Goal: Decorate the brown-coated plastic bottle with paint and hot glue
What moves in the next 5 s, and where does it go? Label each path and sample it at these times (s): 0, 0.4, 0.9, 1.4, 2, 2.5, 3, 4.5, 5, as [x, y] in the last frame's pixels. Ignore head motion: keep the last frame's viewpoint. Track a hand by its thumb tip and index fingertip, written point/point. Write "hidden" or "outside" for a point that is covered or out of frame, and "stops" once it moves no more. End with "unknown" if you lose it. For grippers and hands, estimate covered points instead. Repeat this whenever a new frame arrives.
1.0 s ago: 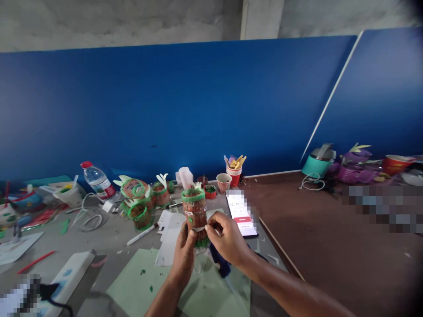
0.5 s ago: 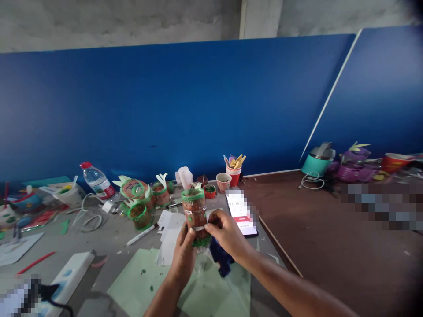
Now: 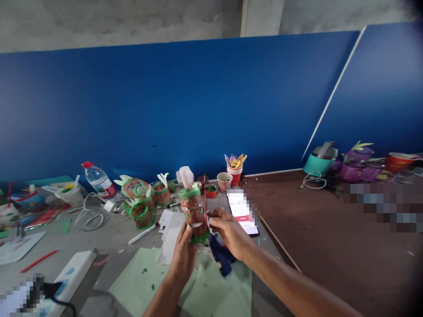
right hand: [210, 221]/[210, 216] [203, 228]/[202, 214] [203, 231]/[201, 215] [202, 230]/[203, 215] [206, 228]/[203, 213] [216, 212]/[215, 207] [218, 207]/[216, 206] [216, 216]/[213, 209] [214, 218]/[212, 212]

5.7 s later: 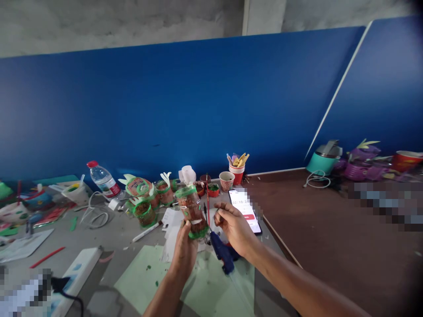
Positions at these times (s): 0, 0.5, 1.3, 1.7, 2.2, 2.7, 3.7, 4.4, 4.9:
brown-coated plastic bottle with green rims: [192, 211] [192, 211] [195, 212] [198, 214] [200, 215] [200, 216] [201, 215] stops
small white paper strip: [196, 222] [196, 221] [199, 224] [202, 225] [203, 226] [203, 225] [204, 224] [201, 222] [202, 221]
left hand: [190, 220]/[194, 215] [190, 220]/[195, 214] [192, 223]/[196, 213] [196, 223]/[201, 214] [197, 224]/[201, 213] [198, 223]/[203, 213] [199, 223]/[204, 212] [195, 220]/[203, 213] [195, 221]/[202, 212]
right hand: [217, 210]/[216, 207] [218, 220]/[216, 208] [206, 222]/[205, 211] [207, 224]/[205, 213] [208, 224]/[207, 213] [209, 224]/[208, 213] [209, 223]/[209, 214] [210, 215]/[209, 213] [209, 218]/[208, 211]

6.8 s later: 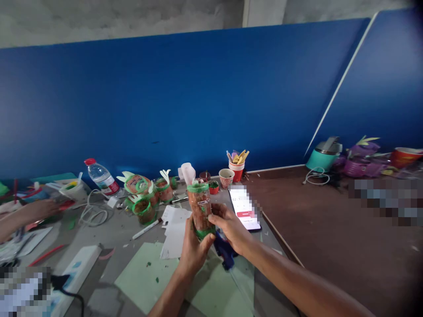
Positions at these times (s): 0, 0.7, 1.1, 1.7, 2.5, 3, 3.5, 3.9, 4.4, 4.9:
brown-coated plastic bottle with green rims: [201, 209] [193, 205] [190, 206] [191, 206] [188, 206] [191, 207] [195, 208] stops
blue hot glue gun: [225, 251] [225, 251] [225, 251] [222, 248] [255, 205] [236, 226] [230, 236] [228, 236] stops
left hand: [211, 231]/[201, 213] [202, 223]/[194, 207] [203, 222]/[196, 210] [202, 222]/[195, 211] [198, 219]/[191, 210] [201, 221]/[191, 211] [206, 225]/[192, 213] stops
right hand: [208, 217]/[207, 207] [212, 213]/[210, 203] [226, 233]/[217, 225] [247, 258]/[226, 239] [244, 215]/[240, 207] [229, 237]/[222, 238] [223, 246]/[227, 247] [223, 243]/[231, 246] stops

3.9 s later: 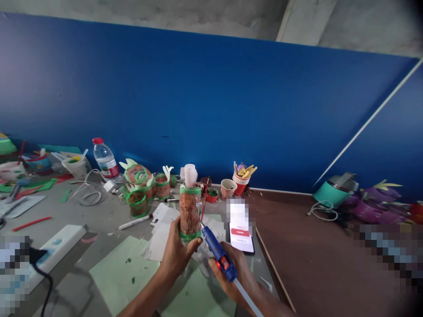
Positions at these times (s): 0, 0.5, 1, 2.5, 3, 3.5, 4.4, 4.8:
blue hot glue gun: [218, 253] [217, 253] [217, 253] [212, 253] [210, 256] [206, 264] stops
small white paper strip: hidden hidden hidden [192, 211] [192, 213] [196, 215] [199, 218] [200, 220]
left hand: [198, 234]/[186, 217] [199, 234]/[186, 217] [199, 234]/[187, 218] [185, 224]/[188, 210] [183, 225]/[189, 215] [188, 228]/[196, 215] [190, 233]/[196, 213] [192, 234]/[196, 215]
right hand: [211, 258]/[218, 264] [212, 256]/[218, 263] [213, 256]/[216, 261] [228, 268]/[213, 236] [227, 270]/[212, 242] [213, 259]/[203, 247] [200, 249]/[196, 242] [198, 249]/[198, 244]

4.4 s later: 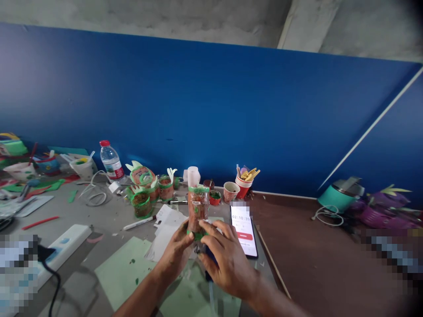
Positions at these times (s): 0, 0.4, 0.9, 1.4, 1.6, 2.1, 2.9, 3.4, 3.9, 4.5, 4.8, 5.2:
brown-coated plastic bottle with green rims: [198, 211] [199, 213] [200, 213] [200, 213] [200, 213] [198, 212] [198, 213] [197, 212] [198, 212] [198, 212] [196, 211] [185, 205]
small white paper strip: [202, 220] [203, 222] [204, 222] [204, 222] [204, 222] [201, 221] [202, 221] [201, 219] [201, 221] [202, 221] [199, 219] [187, 213]
left hand: [194, 234]/[199, 215] [196, 236]/[200, 217] [195, 237]/[199, 217] [197, 237]/[201, 219] [196, 236]/[200, 219] [193, 234]/[200, 220] [194, 233]/[201, 217] [192, 231]/[199, 217] [194, 233]/[200, 218] [193, 234]/[200, 217] [191, 231]/[199, 216] [179, 224]/[184, 211]
right hand: [204, 251]/[200, 244] [201, 251]/[202, 246] [202, 251]/[202, 247] [204, 251]/[203, 247] [204, 251]/[203, 247] [211, 247]/[208, 245] [214, 249]/[208, 240] [244, 259]/[236, 250] [212, 252]/[207, 244] [213, 251]/[208, 241] [230, 231]/[223, 224] [234, 212]/[228, 219]

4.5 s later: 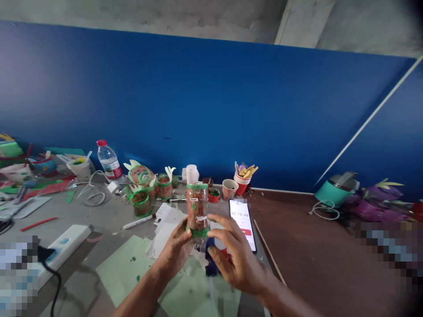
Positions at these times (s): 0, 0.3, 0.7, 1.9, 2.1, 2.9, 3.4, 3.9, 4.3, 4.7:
brown-coated plastic bottle with green rims: [197, 210] [195, 208] [184, 203] [185, 203] stops
red paintbrush: hidden hidden [205, 211] [234, 190] [261, 181] [244, 172] [249, 171] [255, 170] [256, 169] [249, 170]
small white paper strip: [201, 218] [198, 216] [186, 210] stops
left hand: [193, 231]/[200, 214] [190, 227]/[198, 213] [178, 221]/[183, 209] [180, 220]/[184, 210] stops
right hand: [212, 247]/[207, 237] [228, 227]/[222, 220] [232, 208]/[227, 215] [227, 184]/[222, 183] [248, 175]/[241, 179] [235, 166]/[236, 164] unknown

